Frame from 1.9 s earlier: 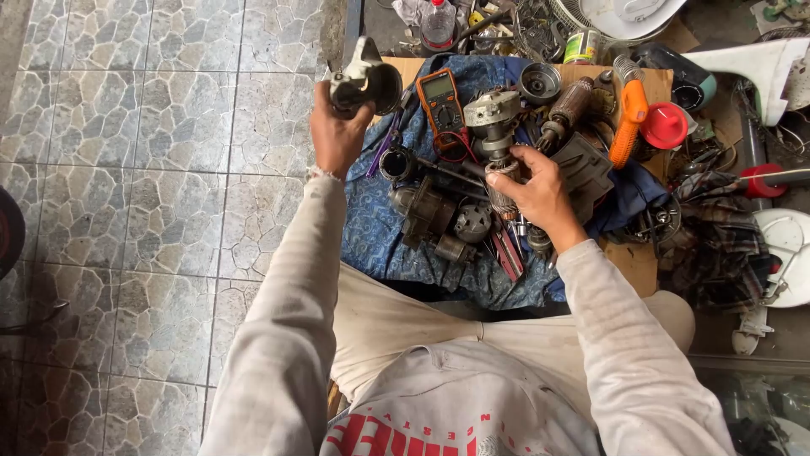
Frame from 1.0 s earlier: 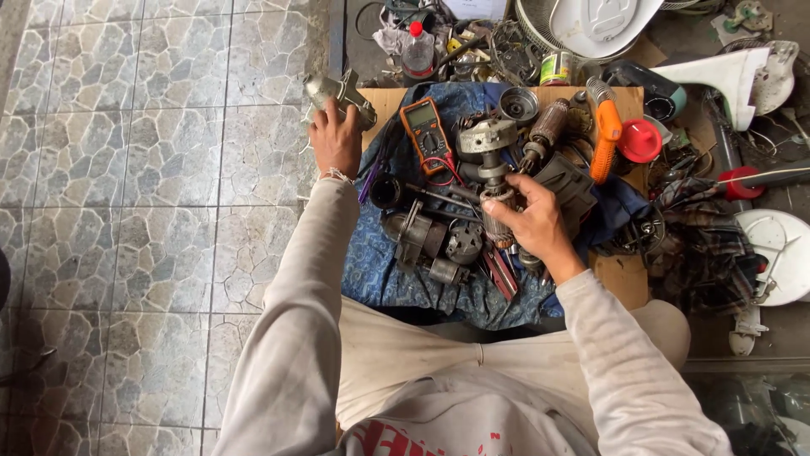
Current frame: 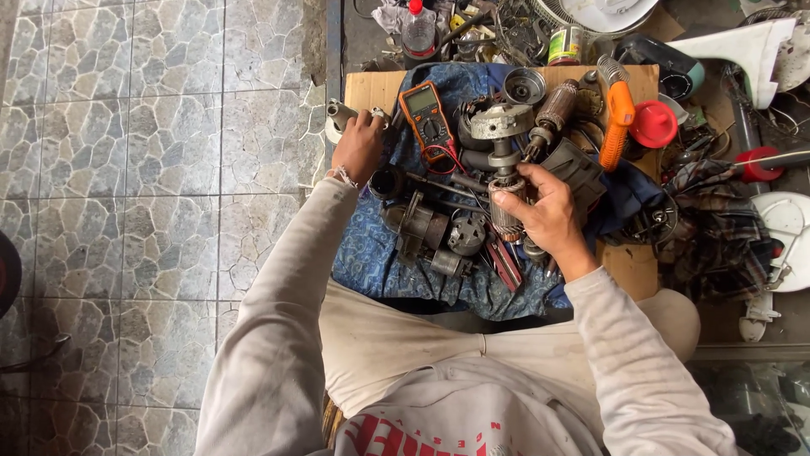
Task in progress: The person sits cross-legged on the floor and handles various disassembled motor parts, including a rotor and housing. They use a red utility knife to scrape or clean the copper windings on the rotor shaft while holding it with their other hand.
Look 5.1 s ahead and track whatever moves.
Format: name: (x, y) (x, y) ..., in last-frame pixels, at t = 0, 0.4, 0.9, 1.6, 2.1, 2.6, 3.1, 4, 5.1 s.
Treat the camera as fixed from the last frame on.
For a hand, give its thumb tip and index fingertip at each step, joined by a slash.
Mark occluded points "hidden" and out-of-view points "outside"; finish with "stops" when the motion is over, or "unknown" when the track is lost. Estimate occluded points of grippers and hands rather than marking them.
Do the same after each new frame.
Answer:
silver starter nose housing: (349, 122) (353, 127) (352, 130) (368, 142) (375, 138) stops
motor rotor with copper windings: (506, 200) (507, 201) (508, 205) (510, 202) (499, 219) (488, 219) (502, 278) (494, 209) (455, 171)
round metal end cap: (501, 122) (500, 123) (501, 125) (503, 124) (462, 157) (451, 153) (340, 122) (349, 200) (371, 205)
left hand: (371, 136)/(377, 128) (385, 143)/(380, 137) (369, 128)/(331, 114) (366, 139)/(332, 130) (482, 165)/(462, 129) (473, 155)/(451, 143) (342, 90)/(343, 118) (325, 180)/(336, 187) (422, 221)/(400, 218)
right hand: (489, 200)/(503, 174) (491, 199)/(504, 174) (494, 203)/(508, 178) (494, 199)/(507, 177) (479, 224)/(490, 198) (476, 225)/(480, 198) (493, 279)/(491, 263) (477, 211)/(493, 188) (444, 188)/(457, 164)

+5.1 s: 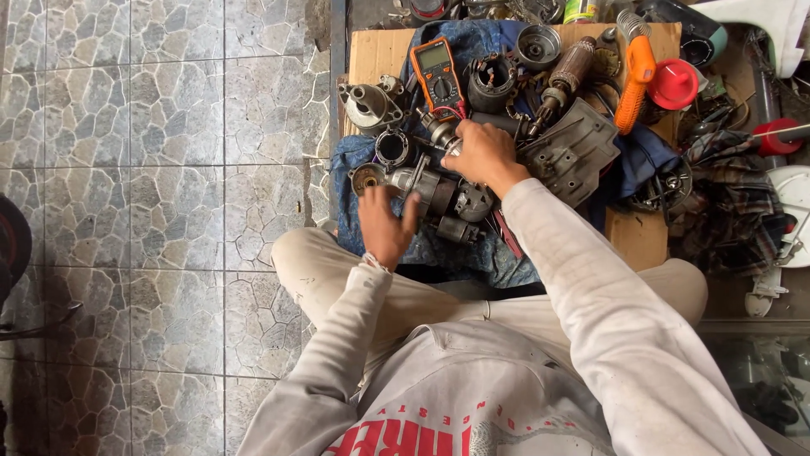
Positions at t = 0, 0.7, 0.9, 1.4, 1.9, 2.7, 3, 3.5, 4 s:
motor rotor with copper windings: (456, 144) (456, 159) stops
gray starter gear housing: (425, 190) (423, 192) (425, 191) (427, 190) (428, 189) (428, 197) (425, 199) (425, 191) (437, 204)
silver cylindrical solenoid: (456, 229) (456, 229) (456, 229) (459, 237) (486, 221) (444, 230) (427, 233) (421, 231) hidden
left hand: (421, 196)/(399, 193) (425, 226)/(405, 211) (426, 225)/(405, 210) (423, 223)/(406, 212) (423, 216)/(406, 211) (406, 202)/(389, 203) (398, 201)/(384, 203) (400, 191)/(387, 192) (420, 199)/(408, 198)
right hand: (444, 162)/(458, 138) (479, 162)/(479, 137) (460, 242)/(468, 222) (456, 256)/(462, 224) (490, 222)/(490, 222) (421, 237)/(445, 228) (416, 245)/(436, 227) (419, 246)/(428, 225) (435, 237)/(442, 177)

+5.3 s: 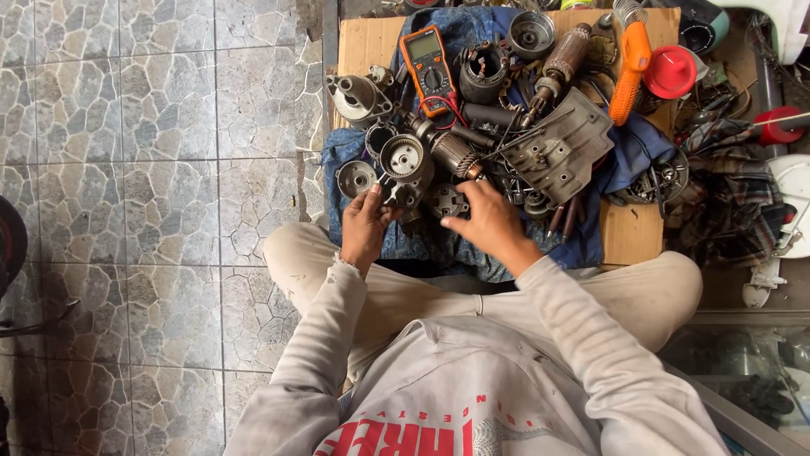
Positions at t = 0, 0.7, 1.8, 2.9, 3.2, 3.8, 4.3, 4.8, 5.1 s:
gray starter gear housing: (405, 168) (405, 163) (405, 158) (405, 154) (405, 154) (399, 153) hidden hidden hidden
ribbed gray metal plate: (561, 147) (561, 147) (559, 141) (563, 136) (572, 125) (486, 130) (413, 155) stops
left hand: (375, 186)/(383, 190) (378, 176)/(386, 186) (402, 175)/(366, 161) (420, 175)/(374, 148) (419, 176)/(374, 149) (432, 190)/(425, 168) (394, 185)/(386, 169) stops
right hand: (447, 221)/(460, 189) (448, 231)/(458, 188) (499, 195)/(493, 177) (573, 153)/(585, 151) (590, 138)/(598, 131) (485, 185)/(481, 178) (527, 156)/(541, 137) (535, 143)/(544, 138) (507, 168)/(505, 154)

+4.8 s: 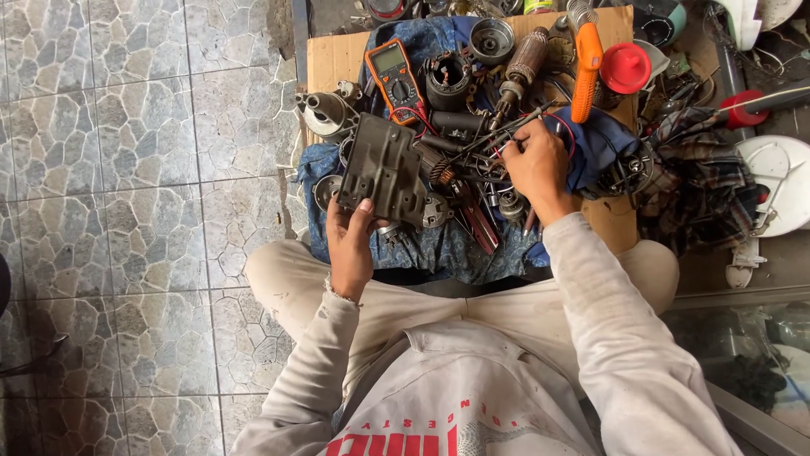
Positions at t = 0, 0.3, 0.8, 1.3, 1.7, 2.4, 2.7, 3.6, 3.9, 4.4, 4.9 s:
ribbed gray metal plate: (383, 170) (384, 169) (388, 162) (382, 148) (382, 152) (384, 154) (374, 154) (392, 165) (388, 158) (359, 125) (302, 109)
small metal pinion drive: (511, 203) (511, 203) (511, 203) (511, 203) (511, 203) (504, 207) (481, 197) stops
left hand: (367, 201)/(362, 189) (366, 198)/(362, 188) (371, 192)/(365, 187) (363, 178)/(358, 171) (365, 179)/(359, 173) (363, 181)/(359, 173) (355, 185)/(351, 177) (376, 192)/(371, 183) (372, 186)/(366, 176) (352, 152)/(342, 149) (287, 141)/(286, 140)
right hand: (510, 146)/(518, 140) (483, 172)/(480, 160) (475, 161)/(469, 143) (494, 195)/(501, 167) (517, 190)/(519, 174) (496, 219)/(507, 192) (480, 211)/(485, 182) (512, 170)/(501, 158) (514, 169)/(516, 159) (504, 176)/(507, 161) (473, 157)/(477, 111)

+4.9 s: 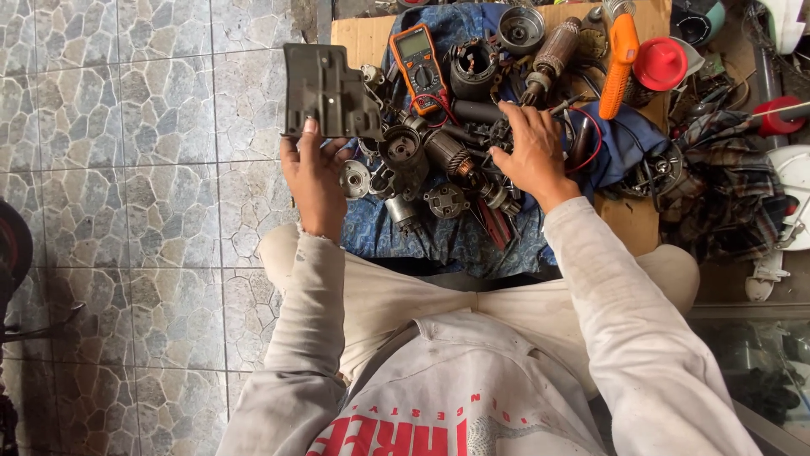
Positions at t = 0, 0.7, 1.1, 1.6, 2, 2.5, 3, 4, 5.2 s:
ribbed gray metal plate: (325, 92) (440, 104) (499, 116) (533, 145) (523, 123) stops
motor rotor with copper windings: (554, 51) (554, 51) (554, 51) (554, 51) (554, 51) (565, 41) (566, 36) (473, 157) (441, 183)
left hand: (308, 125)/(306, 124) (439, 134)/(423, 126) (445, 159)/(446, 145) (458, 161)/(462, 141) (456, 208)/(474, 162) (435, 259)/(433, 232) (445, 258)/(445, 233) (440, 155)/(480, 173) (442, 178)/(445, 185)
right hand: (493, 152)/(501, 105) (502, 139)/(504, 123) (524, 146)/(530, 139) (547, 179)/(554, 172) (543, 120)/(561, 102) (546, 53)/(602, 34) (552, 46)/(600, 24) (457, 176)/(488, 158) (500, 208)/(518, 187)

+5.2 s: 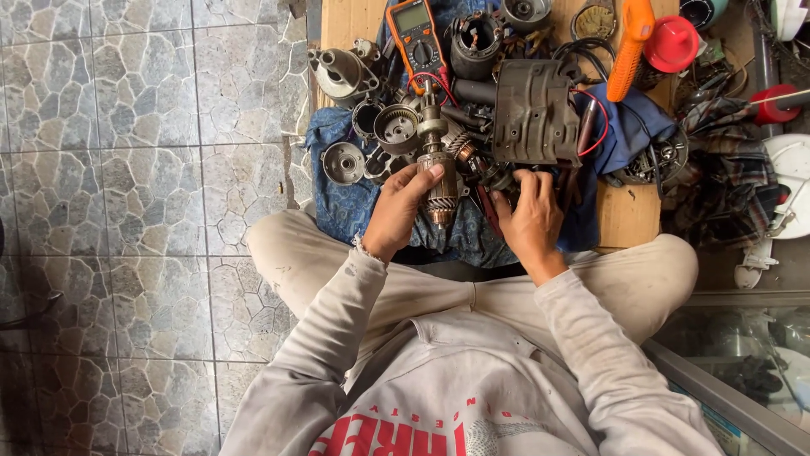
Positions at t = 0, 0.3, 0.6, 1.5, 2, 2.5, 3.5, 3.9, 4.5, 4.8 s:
ribbed gray metal plate: (535, 111) (535, 111) (535, 111) (535, 111) (535, 111) (523, 102) (511, 91) (485, 92) (474, 154) (483, 160)
motor rotor with copper windings: (438, 175) (436, 174) (453, 168) (431, 191) (425, 189) (408, 190) (406, 191) (400, 195) (401, 194) (428, 184)
red utility knife: (489, 206) (486, 203) (485, 208) (499, 223) (496, 224) (473, 162) (493, 130) (510, 108) (547, 134) (539, 138)
left hand: (439, 168)/(441, 175) (440, 170)/(442, 177) (459, 159)/(464, 163) (433, 183)/(439, 188) (424, 181)/(433, 184) (405, 186)/(415, 186) (403, 188)/(414, 187) (396, 191)/(408, 191) (395, 188)/(408, 185) (427, 178)/(437, 177)
right hand: (497, 197)/(516, 176) (486, 211)/(500, 198) (484, 224)/(499, 204) (497, 237)/(500, 214) (489, 232)/(496, 201) (471, 171)/(480, 155) (499, 146)/(507, 128) (506, 126)/(519, 122) (531, 131)/(534, 126) (520, 136)/(522, 132)

